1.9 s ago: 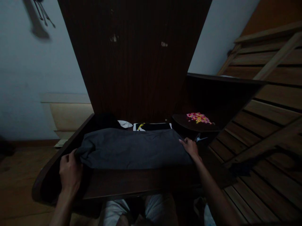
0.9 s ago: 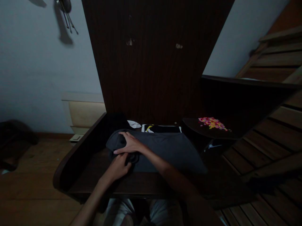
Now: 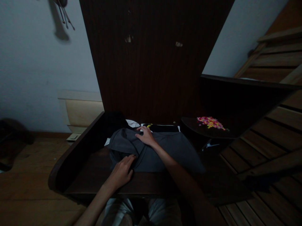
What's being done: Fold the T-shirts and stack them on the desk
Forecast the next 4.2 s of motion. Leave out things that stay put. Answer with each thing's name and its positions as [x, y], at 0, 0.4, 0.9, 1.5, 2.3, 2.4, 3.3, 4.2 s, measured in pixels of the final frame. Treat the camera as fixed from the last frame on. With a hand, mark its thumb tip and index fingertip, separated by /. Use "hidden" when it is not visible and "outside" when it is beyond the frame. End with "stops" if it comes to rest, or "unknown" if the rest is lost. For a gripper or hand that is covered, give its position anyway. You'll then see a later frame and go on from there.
dark gray T-shirt: [152, 153] [154, 151] [155, 153] [155, 153] [156, 153] [156, 153] [157, 152] [158, 149]
left hand: [128, 170]/[137, 158] [130, 171]/[138, 164] [127, 173]/[137, 165] [126, 171]/[128, 169] [123, 163]/[127, 161] [128, 161]/[131, 157] [125, 168]/[127, 152] [116, 158]/[122, 144]
right hand: [135, 136]/[135, 132] [113, 149]/[108, 146] [148, 135]/[145, 135] [147, 136]/[145, 136] [144, 129]/[143, 128] [146, 127]/[145, 126] [149, 135]/[154, 132] [145, 136]/[153, 121]

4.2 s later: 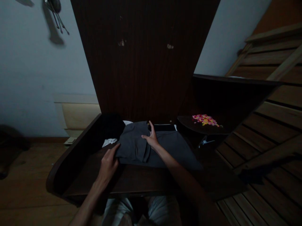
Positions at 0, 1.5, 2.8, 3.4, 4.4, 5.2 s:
left hand: [114, 159]/[119, 145] [119, 171]/[128, 152] [117, 171]/[130, 155] [121, 163]/[122, 151] [153, 168]/[159, 163] [165, 156]/[161, 152]
right hand: [142, 136]/[149, 121] [160, 170]/[162, 162] [158, 147]/[160, 148] [153, 139]/[156, 139] [164, 139]/[166, 132] [162, 134]/[164, 127]

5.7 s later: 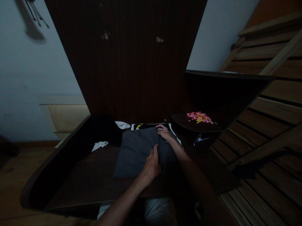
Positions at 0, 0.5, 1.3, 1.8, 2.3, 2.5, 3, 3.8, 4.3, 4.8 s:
left hand: [155, 166]/[157, 147] [164, 170]/[159, 167] [170, 173]/[172, 170] [138, 146]/[137, 144] [129, 152]/[128, 150] [130, 168]/[124, 150] [128, 172]/[127, 157] [120, 173]/[121, 154] [120, 172]/[123, 161] [119, 172]/[123, 161]
right hand: [156, 133]/[156, 128] [156, 131]/[155, 129] [155, 129]/[156, 128] [155, 129]/[157, 128] [122, 136]/[123, 135] [124, 138]/[122, 135] [124, 132]/[127, 130] [131, 134]/[133, 131] [155, 132]/[156, 132] [162, 137]/[161, 132]

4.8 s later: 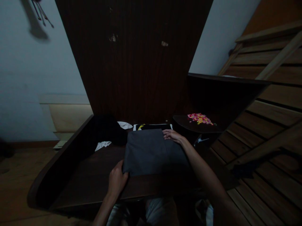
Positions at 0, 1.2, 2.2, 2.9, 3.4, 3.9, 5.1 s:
left hand: [123, 172]/[126, 161] [120, 175]/[135, 163] [120, 174]/[133, 163] [121, 173]/[133, 164] [123, 173]/[133, 164] [132, 174]/[139, 162] [134, 172]/[141, 160]
right hand: [164, 138]/[162, 133] [161, 133]/[159, 129] [159, 131]/[160, 131] [159, 131]/[157, 129] [159, 134]/[158, 129] [162, 149]/[162, 143] [165, 158]/[168, 160]

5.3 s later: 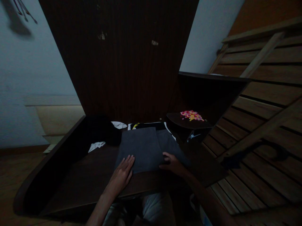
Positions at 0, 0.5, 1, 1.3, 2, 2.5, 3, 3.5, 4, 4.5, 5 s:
left hand: [129, 170]/[136, 158] [122, 173]/[136, 162] [116, 170]/[116, 153] [118, 169]/[120, 153] [120, 175]/[128, 155] [124, 175]/[135, 158] [124, 175]/[136, 159] [125, 157]/[122, 151] [135, 156]/[130, 152] [138, 150]/[137, 151] [140, 149]/[137, 144]
right hand: [160, 167]/[161, 154] [164, 164]/[162, 155] [158, 144]/[158, 148] [157, 145]/[156, 143] [166, 139]/[165, 138] [168, 138]/[169, 130] [165, 134]/[166, 123] [170, 146]/[171, 135] [176, 152]/[177, 143] [174, 149]/[177, 147] [173, 147]/[175, 140]

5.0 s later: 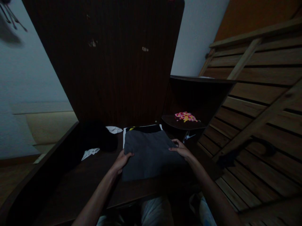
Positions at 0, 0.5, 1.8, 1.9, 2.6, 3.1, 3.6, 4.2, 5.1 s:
dark gray T-shirt: [151, 154] [133, 151] [131, 161] stops
left hand: [135, 153]/[133, 148] [109, 150]/[107, 141] [110, 144]/[111, 142] [111, 143]/[111, 141] [120, 153]/[119, 149] [118, 148]/[122, 147] [125, 153]/[123, 152] [128, 153]/[129, 152] [126, 148]/[130, 148]
right hand: [169, 149]/[171, 142] [157, 148]/[159, 136] [145, 141]/[147, 137] [147, 139]/[149, 136] [155, 152]/[146, 149] [151, 140]/[153, 136] [151, 149]/[152, 146] [150, 153]/[149, 147] [153, 153]/[149, 152]

